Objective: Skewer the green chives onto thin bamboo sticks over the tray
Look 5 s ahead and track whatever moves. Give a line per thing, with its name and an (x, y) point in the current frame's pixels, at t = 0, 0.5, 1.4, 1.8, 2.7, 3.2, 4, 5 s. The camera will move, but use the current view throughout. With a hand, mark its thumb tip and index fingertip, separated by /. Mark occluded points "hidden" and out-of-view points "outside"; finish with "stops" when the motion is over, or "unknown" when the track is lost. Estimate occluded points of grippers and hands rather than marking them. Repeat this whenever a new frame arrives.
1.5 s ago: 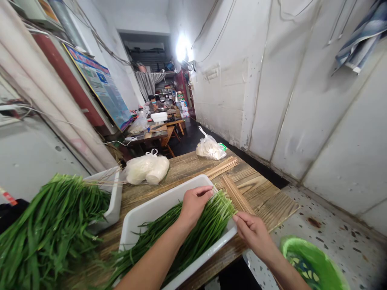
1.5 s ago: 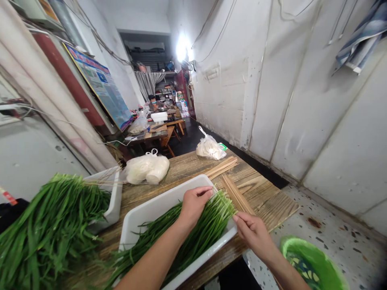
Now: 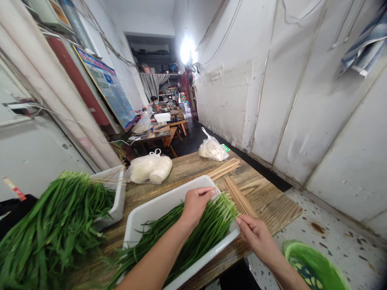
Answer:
left hand: (215, 191)/(215, 187) (217, 197)/(222, 193) (209, 204)/(209, 206) (202, 196)/(206, 197) (201, 201)/(202, 202) (198, 197)/(201, 199) (216, 193)/(217, 189) (215, 193)/(216, 188)

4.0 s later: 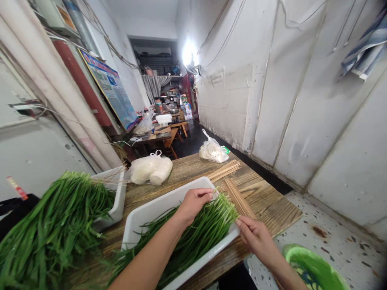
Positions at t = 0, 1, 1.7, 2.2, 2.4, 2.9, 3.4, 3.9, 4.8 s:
left hand: (215, 195)/(216, 191) (215, 194)/(215, 190) (217, 197)/(221, 195) (205, 213)/(207, 213) (205, 210)/(207, 212) (206, 192)/(208, 186) (212, 192)/(214, 189) stops

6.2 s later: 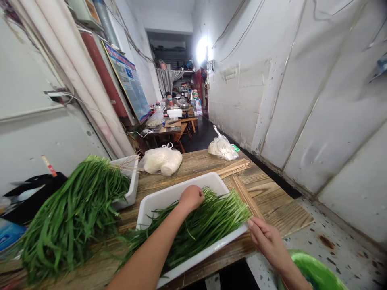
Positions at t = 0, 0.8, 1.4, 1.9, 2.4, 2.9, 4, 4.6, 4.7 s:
bamboo skewer full of chives: (233, 209) (231, 207) (231, 207) (231, 206) (232, 207) (228, 209) (230, 158) (205, 126) (198, 137)
left hand: (205, 198)/(205, 200) (225, 190)/(225, 186) (225, 191)/(225, 186) (225, 190)/(225, 186) (227, 191)/(228, 187) (228, 194)/(223, 206) (203, 222)/(206, 216) (189, 175)/(175, 134) (193, 193)/(212, 166)
right hand: (247, 221)/(256, 238) (246, 219)/(254, 236) (247, 219)/(255, 235) (247, 219)/(254, 235) (248, 217)/(255, 234) (244, 217)/(250, 233) unknown

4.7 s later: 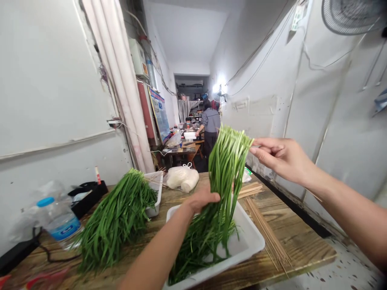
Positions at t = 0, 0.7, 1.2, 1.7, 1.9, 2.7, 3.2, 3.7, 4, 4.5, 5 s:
bamboo skewer full of chives: (229, 161) (168, 192) (127, 189) (132, 185) stops
thin bamboo skewer: hidden hidden hidden hidden hidden hidden (265, 222) (248, 219) (249, 219) (250, 221) (253, 209)
bunch of loose green chives: (197, 242) (197, 242) (197, 242) (197, 242) (197, 242) (206, 224) (202, 226) (198, 228) (195, 218) (192, 220) (196, 218)
left hand: (222, 199)/(232, 183) (166, 209)/(161, 218) (112, 199)/(113, 192) (124, 195)/(116, 186) (134, 195)/(126, 184) (190, 248)/(200, 213) (212, 239)/(210, 208) (204, 242)/(202, 221) (206, 213)/(208, 207) (199, 245)/(209, 216) (217, 213)/(214, 216)
right hand: (252, 151)/(248, 153) (200, 174)/(201, 178) (144, 173)/(145, 170) (162, 172)/(163, 170) (190, 173)/(190, 171) (262, 219)/(262, 216) (260, 214)/(258, 219) (243, 222)/(244, 228) (243, 223)/(244, 228) (245, 227)/(247, 231) (248, 218)/(249, 213)

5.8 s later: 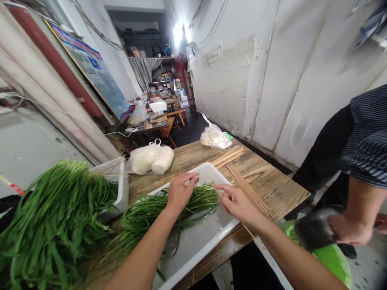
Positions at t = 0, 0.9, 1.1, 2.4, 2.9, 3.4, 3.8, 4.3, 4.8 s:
thin bamboo skewer: (230, 206) (228, 205) (227, 205) (235, 184) (246, 193) (235, 210) (237, 212) (237, 210) (240, 210)
left hand: (198, 177)/(199, 175) (199, 179)/(199, 175) (199, 178)/(198, 176) (183, 202)/(182, 206) unknown
right hand: (221, 196)/(211, 187) (217, 197)/(207, 190) (216, 196)/(206, 189) (230, 178)/(227, 168) (241, 189)/(235, 182) (228, 203)/(223, 198) (229, 201)/(223, 200) (228, 201)/(221, 202) (230, 201)/(224, 201)

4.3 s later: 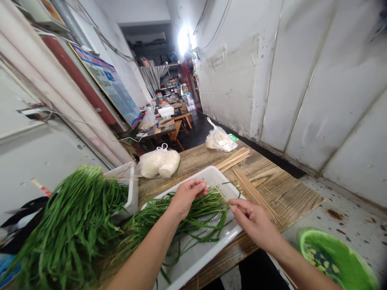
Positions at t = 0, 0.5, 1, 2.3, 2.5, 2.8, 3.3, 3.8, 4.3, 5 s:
left hand: (208, 184)/(209, 188) (208, 202)/(211, 205) (216, 222)/(215, 223) (208, 182)/(209, 183) (207, 182)/(207, 183) (208, 183)/(207, 182) (208, 184)/(208, 182) (216, 191)/(217, 188) (213, 192)/(216, 190) (209, 182)/(210, 180)
right hand: (230, 207)/(224, 208) (232, 207)/(227, 206) (232, 207)/(227, 206) (229, 208)/(223, 209) (229, 208)/(223, 209) (229, 208)/(223, 209) (229, 208)/(224, 210) (229, 204)/(223, 201) (234, 203)/(227, 199) (230, 205)/(223, 203)

